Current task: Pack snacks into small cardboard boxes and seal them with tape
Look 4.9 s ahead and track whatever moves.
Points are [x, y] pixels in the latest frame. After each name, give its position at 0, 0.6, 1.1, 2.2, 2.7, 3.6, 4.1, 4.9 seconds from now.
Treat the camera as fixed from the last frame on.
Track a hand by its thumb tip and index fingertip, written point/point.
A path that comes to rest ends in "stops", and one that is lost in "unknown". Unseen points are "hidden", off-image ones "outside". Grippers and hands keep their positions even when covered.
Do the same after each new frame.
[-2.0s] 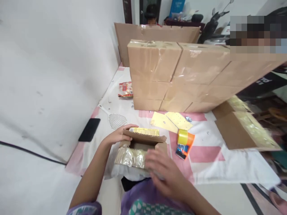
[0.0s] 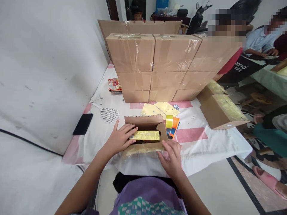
small cardboard box with ribbed, taped flaps: [144, 137] [145, 134] [148, 125] stops
orange and blue tape dispenser with yellow roll: [171, 126] [171, 126] [171, 126] [179, 141] [184, 137] [189, 128] [192, 137] [196, 135]
left hand: [133, 140]/[137, 129] [134, 139]/[137, 129] [139, 134]/[144, 124] [177, 137]/[176, 123] [180, 142]/[175, 129] [180, 147]/[175, 147] [178, 155]/[175, 153] [158, 144]/[149, 146]
right hand: [160, 149]/[162, 142] [160, 134]/[156, 130] [170, 124]/[170, 123] [190, 143]/[171, 135] [187, 137]/[177, 135] [200, 118]/[195, 122] [208, 128]/[199, 129] [212, 129]/[205, 131]

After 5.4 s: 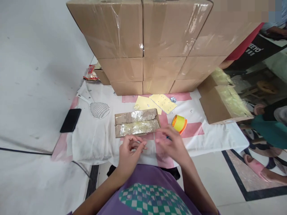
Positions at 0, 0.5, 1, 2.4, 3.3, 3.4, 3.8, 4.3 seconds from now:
small cardboard box with ribbed, taped flaps: [137, 122] [133, 125] [137, 124] [136, 124] [131, 129] [130, 130] [131, 129] [240, 146]
left hand: [144, 142]/[135, 143] [128, 137]/[125, 127] [136, 139]/[140, 131] [129, 132]/[130, 125] [121, 120]/[118, 116] [122, 120]/[118, 116] [124, 108]/[120, 105] [246, 125]/[248, 122]
right hand: [159, 136]/[161, 131] [140, 122]/[142, 125] [163, 97]/[162, 95] [182, 97]/[180, 99] [155, 132]/[154, 132] [154, 132]/[154, 128] [165, 141]/[166, 125] [247, 168]/[250, 162]

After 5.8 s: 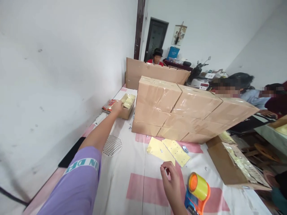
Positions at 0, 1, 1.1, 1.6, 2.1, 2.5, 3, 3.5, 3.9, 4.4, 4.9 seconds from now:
small cardboard box with yellowish taped flaps: hidden [126, 171] [133, 175] [143, 164] [142, 162] [143, 179] [140, 167] [147, 164] [145, 160] [143, 160] [145, 168]
red and clear snack bag: [109, 106] [109, 106] [109, 106] [114, 107] [101, 106] [140, 152] [143, 152] [153, 156] [156, 161] [150, 162] [150, 162]
right hand: [162, 167]/[161, 172] [138, 199]/[138, 181] [144, 204]/[147, 188] [158, 171]/[157, 159] [163, 168]/[164, 159] [169, 170]/[169, 165] [168, 172]/[164, 159] [168, 172]/[161, 155] [167, 169]/[168, 152] [164, 179]/[158, 168] [166, 150]/[161, 143]

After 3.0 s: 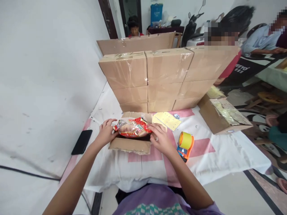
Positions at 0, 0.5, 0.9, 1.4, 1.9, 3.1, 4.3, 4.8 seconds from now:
orange and blue tape dispenser with yellow roll: [185, 146] [185, 146] [185, 146] [185, 146] [185, 146] [183, 145] hidden [166, 163]
small cardboard box with yellowish taped flaps: [131, 139] [134, 134] [133, 132] [130, 132] [133, 138] [133, 132] stops
red and clear snack bag: [132, 127] [137, 127] [142, 131] [130, 131] [130, 131] hidden hidden hidden
left hand: [117, 133]/[116, 132] [134, 128]/[137, 118] [137, 132]/[142, 134] [104, 155]/[110, 131] [107, 151]/[111, 139] [142, 140]/[143, 130] [146, 164]/[148, 166] [171, 168]/[158, 132]
right hand: [151, 135]/[146, 127] [152, 135]/[144, 125] [151, 134]/[150, 120] [148, 141]/[142, 134] [146, 119]/[143, 115] [183, 143]/[182, 143] unknown

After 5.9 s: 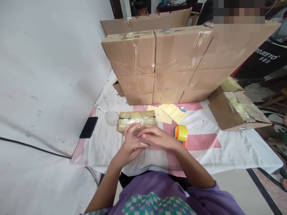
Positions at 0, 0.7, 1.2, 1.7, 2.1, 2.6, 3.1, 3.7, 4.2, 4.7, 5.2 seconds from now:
left hand: [144, 144]/[150, 147] [143, 153]/[148, 157] [137, 159]/[137, 160] [122, 159]/[127, 162] [125, 156]/[130, 157] [127, 152]/[135, 152] [131, 151]/[135, 154] [122, 160]/[135, 153] [124, 152]/[130, 143] [122, 147]/[129, 145] [131, 128]/[130, 119]
right hand: [141, 136]/[137, 139] [144, 148]/[145, 153] [145, 151]/[142, 152] [136, 153]/[132, 155] [133, 146]/[133, 150] [136, 145]/[140, 150] [136, 150]/[139, 151] [145, 144]/[145, 147] [144, 144]/[143, 143] [129, 142]/[131, 136] [138, 113]/[140, 116]

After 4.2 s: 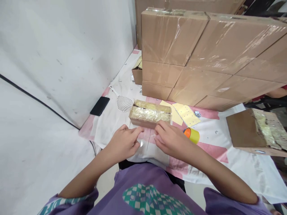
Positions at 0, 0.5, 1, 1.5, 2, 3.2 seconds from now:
orange and blue tape dispenser with yellow roll: [191, 136] [191, 136] [191, 136] [191, 136] [191, 136] [216, 143]
left hand: [135, 139]/[142, 133] [135, 134]/[142, 135] [145, 118]/[146, 110] [148, 120]/[150, 117] [148, 122]/[149, 118] [149, 126]/[149, 115]
right hand: [157, 138]/[156, 137] [147, 133]/[148, 127] [156, 105]/[157, 109] [153, 107]/[159, 103] [165, 101]/[168, 103] [227, 142]/[221, 134]

